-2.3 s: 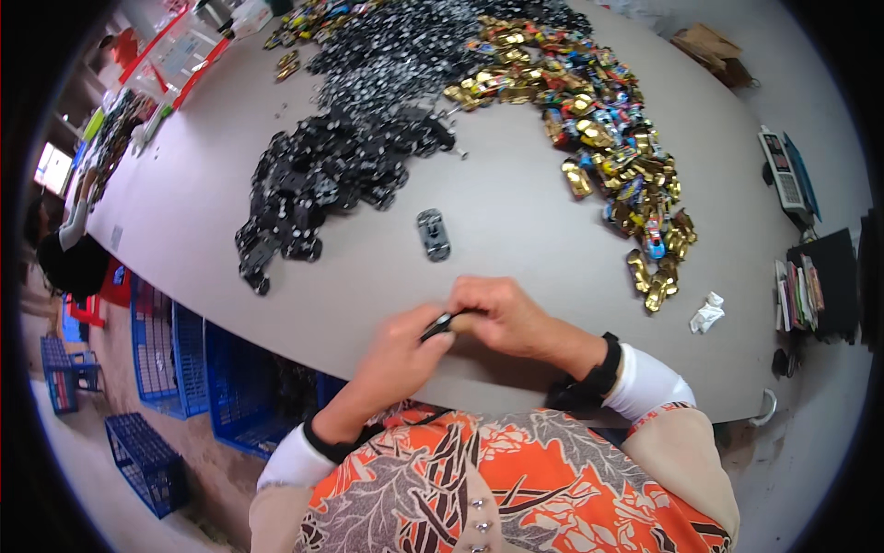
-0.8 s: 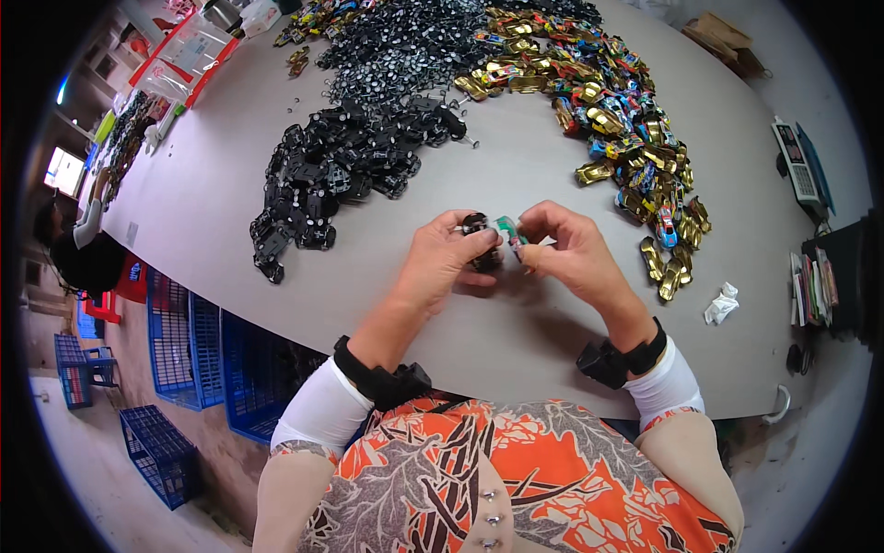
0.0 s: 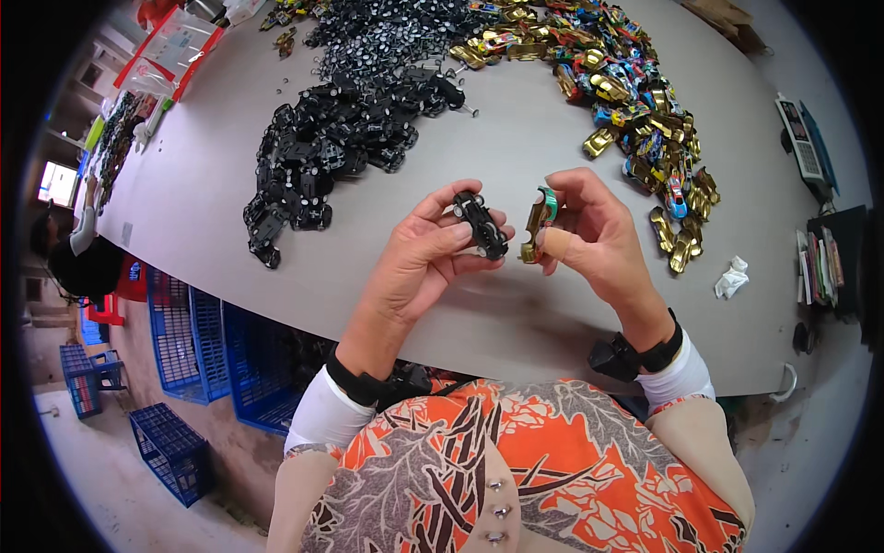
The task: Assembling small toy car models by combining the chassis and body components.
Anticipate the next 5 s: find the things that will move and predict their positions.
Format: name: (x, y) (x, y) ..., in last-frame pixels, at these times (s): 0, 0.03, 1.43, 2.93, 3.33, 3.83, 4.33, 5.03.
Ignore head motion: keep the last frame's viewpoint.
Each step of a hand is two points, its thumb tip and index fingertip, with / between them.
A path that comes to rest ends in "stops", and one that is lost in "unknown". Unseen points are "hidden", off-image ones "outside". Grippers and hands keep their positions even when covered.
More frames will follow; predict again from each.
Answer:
black toy car chassis: (479, 225) (483, 226) (518, 255) (525, 280) (487, 242) (504, 271) (472, 308) hidden
green and gold toy car body: (539, 225) (538, 228) (526, 246) (535, 280) (498, 244) (509, 276) (476, 311) hidden
left hand: (473, 226)/(478, 185) (474, 226)/(479, 185) (514, 265)/(525, 210) (514, 286)/(514, 267) (488, 232)/(487, 213) (515, 282)/(520, 262) (472, 322)/(477, 296) (290, 283)/(287, 265)
right hand: (542, 233)/(542, 190) (541, 234)/(543, 189) (530, 263)/(527, 228) (543, 278)/(544, 277) (509, 282)/(519, 275) (535, 263)/(536, 262) (481, 304)/(484, 300) (557, 177)/(540, 160)

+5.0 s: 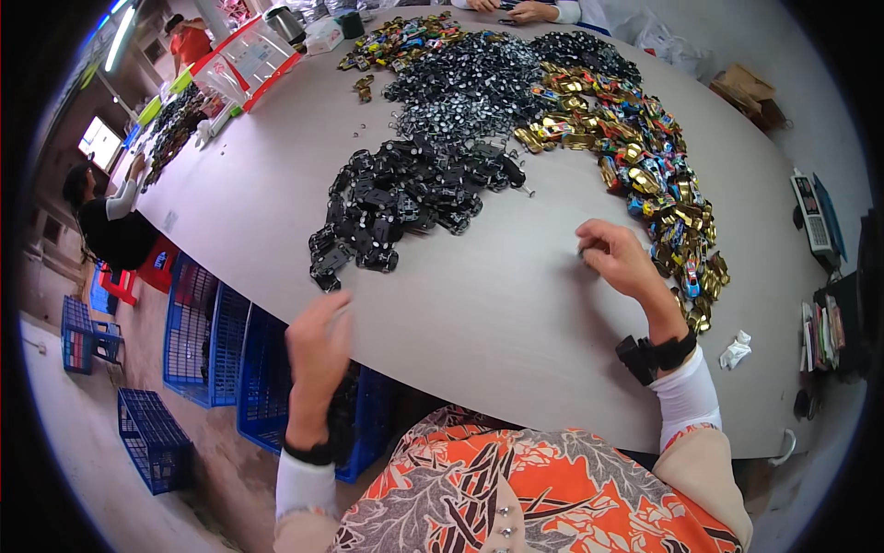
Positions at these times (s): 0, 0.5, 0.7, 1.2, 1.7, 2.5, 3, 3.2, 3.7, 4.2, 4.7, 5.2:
black toy car chassis: hidden (471, 227) (496, 240) (489, 281) (515, 305) (519, 302) (526, 316) (512, 312) (529, 320) (535, 334) (549, 340) (543, 350)
silver and gold toy car body: (586, 254) (561, 234) (561, 234) (557, 236) (540, 307) (544, 333) (549, 327) (571, 322) (562, 324) (544, 331) (559, 340) (548, 356)
left hand: (345, 313)/(346, 296) (454, 237)/(461, 228) (504, 256)/(496, 248) (482, 270)/(491, 252) (515, 289)/(510, 274) (504, 295)/(517, 282) (524, 313)/(529, 287) (503, 309)/(515, 276) (526, 326)/(535, 283) (533, 340)/(542, 301) (538, 358)/(554, 337) (551, 364)/(546, 348)
right hand: (591, 256)/(579, 240) (582, 274)/(586, 256) (558, 240)/(579, 232) (571, 240)/(566, 229) (550, 298)/(539, 282) (541, 335)/(536, 315) (550, 334)/(544, 300) (567, 328)/(573, 281) (556, 336)/(561, 301) (545, 343)/(545, 320) (559, 345)/(562, 326) (571, 360)/(571, 337)

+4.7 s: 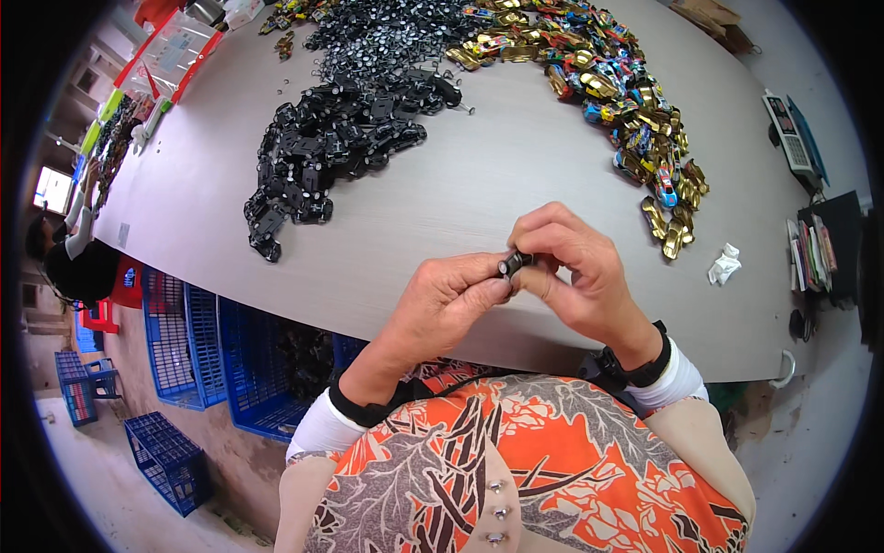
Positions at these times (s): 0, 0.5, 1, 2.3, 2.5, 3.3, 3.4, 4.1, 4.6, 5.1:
black toy car chassis: (511, 265) (505, 277) (501, 260) (407, 319) (267, 354) hidden hidden hidden hidden hidden
silver and gold toy car body: (519, 263) (509, 282) (504, 266) (412, 318) (269, 351) hidden hidden hidden hidden hidden
left hand: (502, 288)/(518, 261) (517, 292)/(510, 275) (502, 269)/(497, 254) (406, 333)/(409, 312) (271, 360)/(256, 348) (227, 337)/(227, 303) (319, 277)/(322, 260) (385, 291)/(384, 281) (409, 287)/(405, 280) (369, 326)/(385, 321)
right hand: (523, 269)/(522, 247) (539, 285)/(535, 259) (521, 271)/(527, 267) (447, 306)/(452, 295) (467, 250)/(473, 245) (690, 535)/(796, 472) (659, 373)/(687, 364) (584, 320)/(580, 309) (515, 304)/(515, 283) (539, 342)/(538, 315)

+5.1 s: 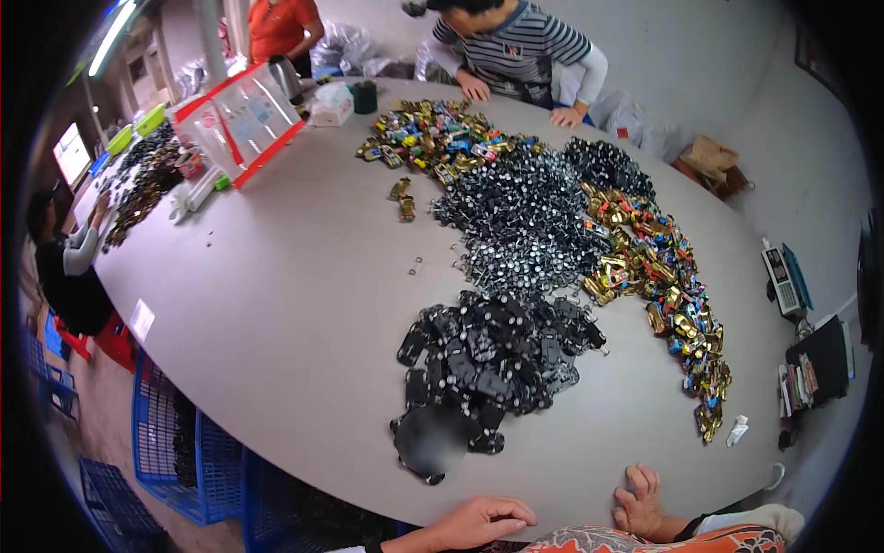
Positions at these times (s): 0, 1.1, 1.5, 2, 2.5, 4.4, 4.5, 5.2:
black plastic case: (785, 440) (785, 440) (785, 440) (787, 435) (776, 427) (652, 443) stops
small black module with yellow label: hidden hidden hidden hidden hidden (708, 395) (712, 392) (750, 397)
left hand: (524, 528)/(531, 521) (410, 408)/(411, 408) (430, 439)/(425, 435) (537, 492)/(521, 490) (573, 493)/(562, 491) (712, 386)/(701, 374) (715, 385)/(704, 371) (745, 400)/(733, 396)
right hand: (613, 510)/(617, 493) (586, 524)/(589, 505) (702, 476)/(705, 468) (767, 444)/(773, 436) (759, 447)/(761, 441) (722, 394)/(713, 381) (723, 396)/(715, 380) (743, 402)/(757, 385)

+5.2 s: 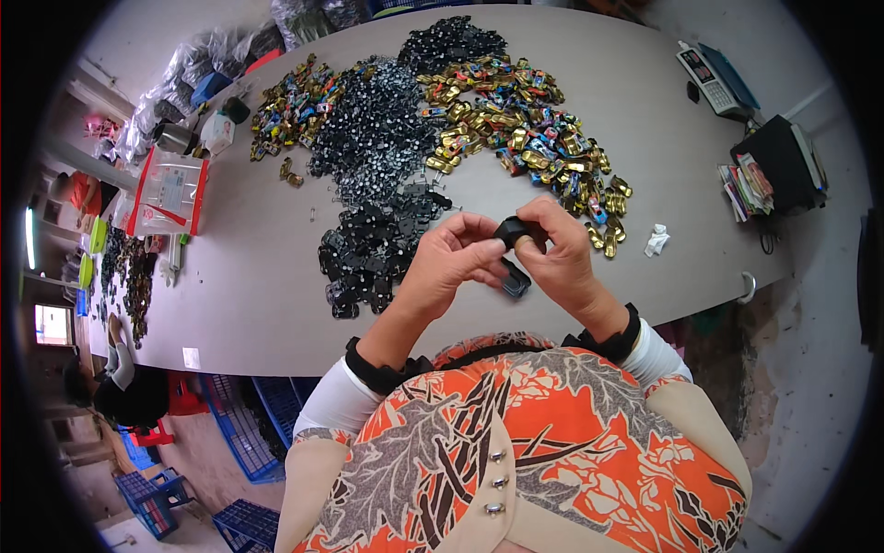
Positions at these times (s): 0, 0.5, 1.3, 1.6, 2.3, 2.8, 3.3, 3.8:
small black module with yellow label: (517, 232) (509, 215) (473, 171) (489, 188) (438, 293) (438, 309) (459, 318) (469, 344)
left hand: (496, 239)/(501, 234) (503, 201)/(487, 198) (465, 168)/(462, 160) (338, 105)/(362, 108) (365, 101)/(379, 104) (375, 110)/(392, 114) (439, 122)/(453, 131) (478, 141)/(486, 153)
right hand: (514, 237)/(514, 223) (520, 214)/(516, 185) (484, 172)/(477, 164) (494, 195)/(480, 162) (456, 312)/(432, 292) (455, 320)/(455, 308) (484, 325)/(474, 310) (492, 352)/(483, 340)

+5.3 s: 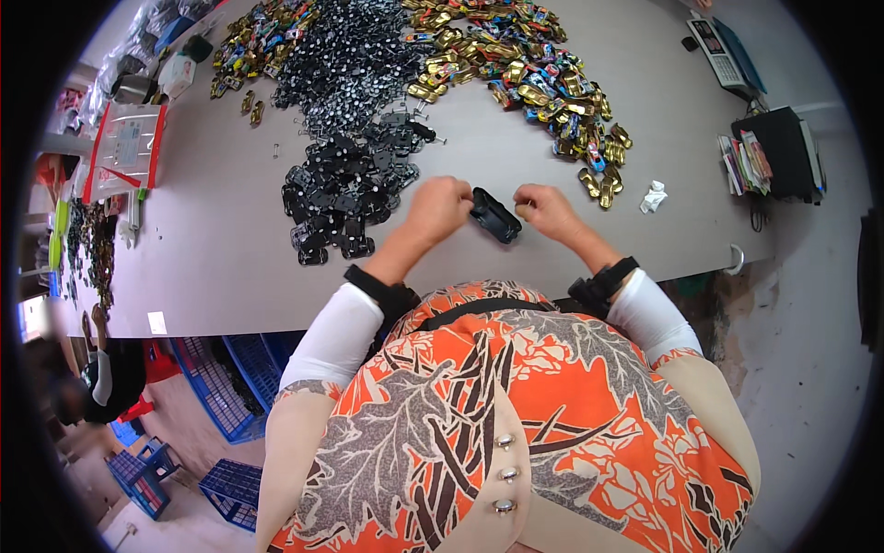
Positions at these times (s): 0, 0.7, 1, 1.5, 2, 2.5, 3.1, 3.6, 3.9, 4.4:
small black module with yellow label: hidden (487, 177) (520, 157) (556, 172) (616, 231) (603, 222) (600, 227) (603, 219) (597, 235) (586, 258)
left hand: (468, 203)/(466, 199) (484, 180)/(481, 181) (503, 137)/(500, 133) (557, 188)/(569, 154) (606, 251)/(627, 212) (597, 236)/(604, 199) (603, 238)/(615, 209) (608, 207)/(625, 200) (599, 231)/(624, 233) (586, 256)/(605, 223)
right hand: (516, 209)/(518, 204) (517, 182)/(516, 166) (514, 173)/(515, 148) (737, 53)/(717, 51) (697, 31)/(679, 26) (663, 24)/(653, 19) outside outside outside (511, 40)/(517, 24)

